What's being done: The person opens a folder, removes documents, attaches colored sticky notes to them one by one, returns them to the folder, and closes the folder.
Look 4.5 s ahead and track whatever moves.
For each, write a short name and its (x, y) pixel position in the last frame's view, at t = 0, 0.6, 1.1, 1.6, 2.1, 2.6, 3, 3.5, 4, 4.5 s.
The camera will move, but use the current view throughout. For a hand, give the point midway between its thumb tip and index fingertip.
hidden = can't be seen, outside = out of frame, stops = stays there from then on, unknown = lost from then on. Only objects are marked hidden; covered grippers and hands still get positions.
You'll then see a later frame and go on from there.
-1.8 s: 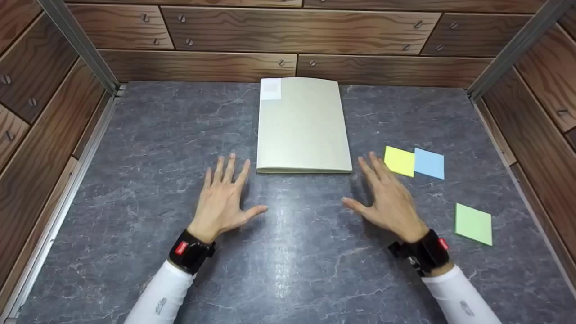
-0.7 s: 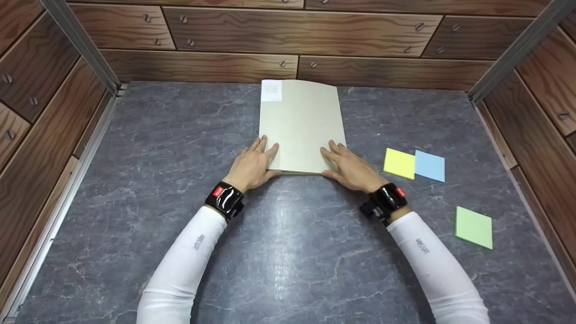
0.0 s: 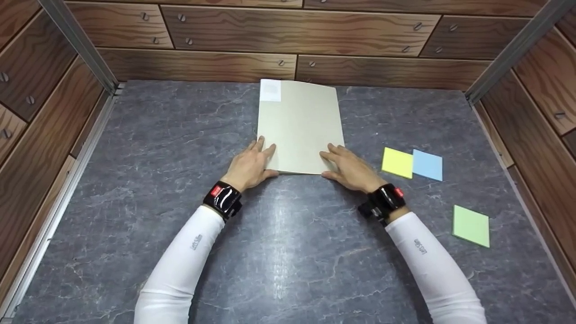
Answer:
beige clip folder: (300, 126) (298, 133) (298, 142) (297, 153) (298, 166) (298, 175) stops
left hand: (286, 164) (283, 171) (281, 182) (280, 196) (279, 211) (279, 220) (280, 220) (299, 218) (307, 221) (307, 219)
right hand: (329, 168) (328, 176) (329, 186) (331, 200) (334, 215) (335, 224) (335, 223) (351, 200) (360, 190) (358, 193)

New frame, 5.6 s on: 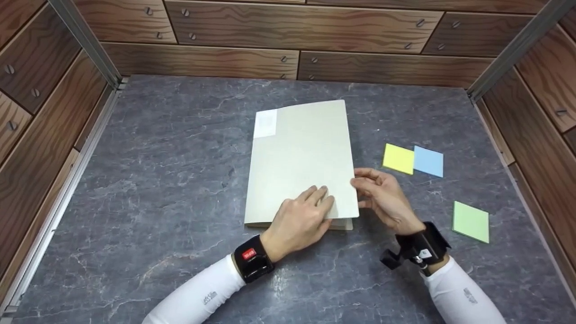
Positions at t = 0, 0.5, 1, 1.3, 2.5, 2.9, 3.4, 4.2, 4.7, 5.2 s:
beige clip folder: (301, 166) (300, 165) (295, 163) (288, 163) (263, 162) (258, 163) stops
left hand: (337, 213) (337, 207) (324, 199) (309, 190) (237, 167) (207, 166) (185, 173) (171, 194) (174, 202) (193, 194)
right hand: (357, 181) (359, 178) (351, 189) (343, 202) (350, 210) (353, 210) (356, 208) stops

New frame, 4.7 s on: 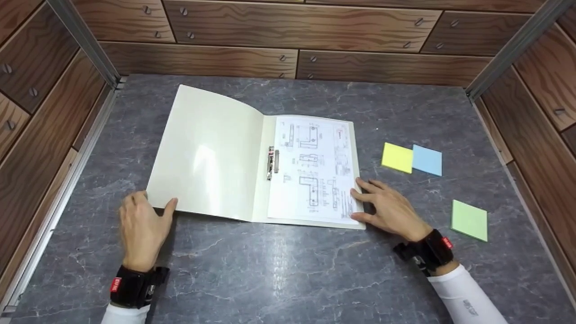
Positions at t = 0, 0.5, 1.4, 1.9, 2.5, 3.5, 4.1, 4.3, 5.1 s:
beige clip folder: (257, 165) (258, 166) (257, 166) (257, 169) (260, 177) stops
left hand: (174, 202) (192, 194) (252, 182) (254, 186) (255, 196) stops

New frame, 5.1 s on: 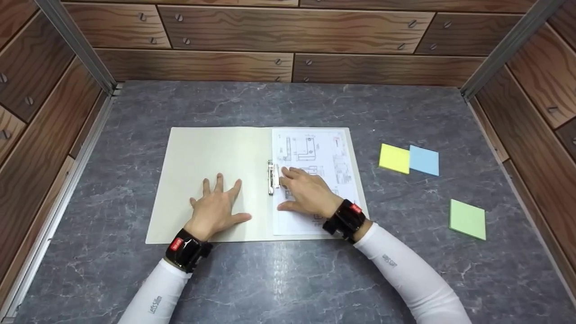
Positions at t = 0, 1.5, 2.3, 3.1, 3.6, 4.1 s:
right hand: (289, 199) (282, 189) (275, 185) stops

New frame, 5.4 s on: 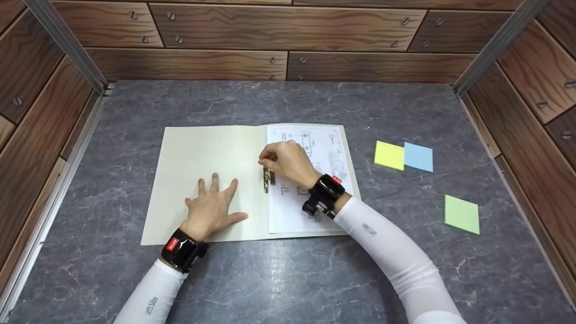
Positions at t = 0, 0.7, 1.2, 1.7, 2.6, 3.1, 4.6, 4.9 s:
right hand: (269, 166) (267, 153) (270, 150) (272, 151) (286, 142) (325, 149) (358, 175) (357, 174)

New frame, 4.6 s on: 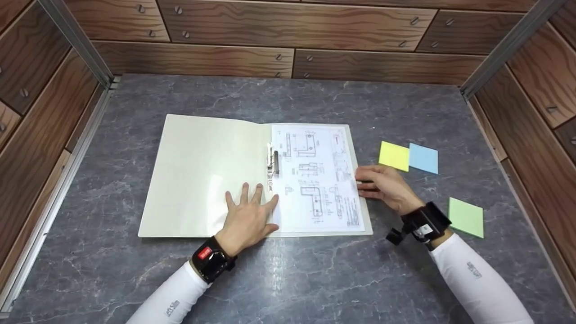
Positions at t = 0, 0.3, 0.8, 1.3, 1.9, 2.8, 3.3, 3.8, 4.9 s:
beige clip folder: (256, 177) (256, 177) (256, 177) (256, 177) (256, 177) (245, 170) (230, 159) (233, 157) (208, 135)
stack of printed technical drawings: (315, 176) (315, 175) (316, 175) (319, 172) (344, 167) (344, 172) (339, 173) (337, 175) (331, 177)
left hand: (287, 215) (288, 214) (287, 215) (285, 215) (282, 224) (271, 209) (254, 197) (254, 192) (231, 167)
right hand: (362, 175) (361, 174) (354, 175) (353, 177) (380, 175) (380, 179) (376, 180) (374, 182) (369, 183)

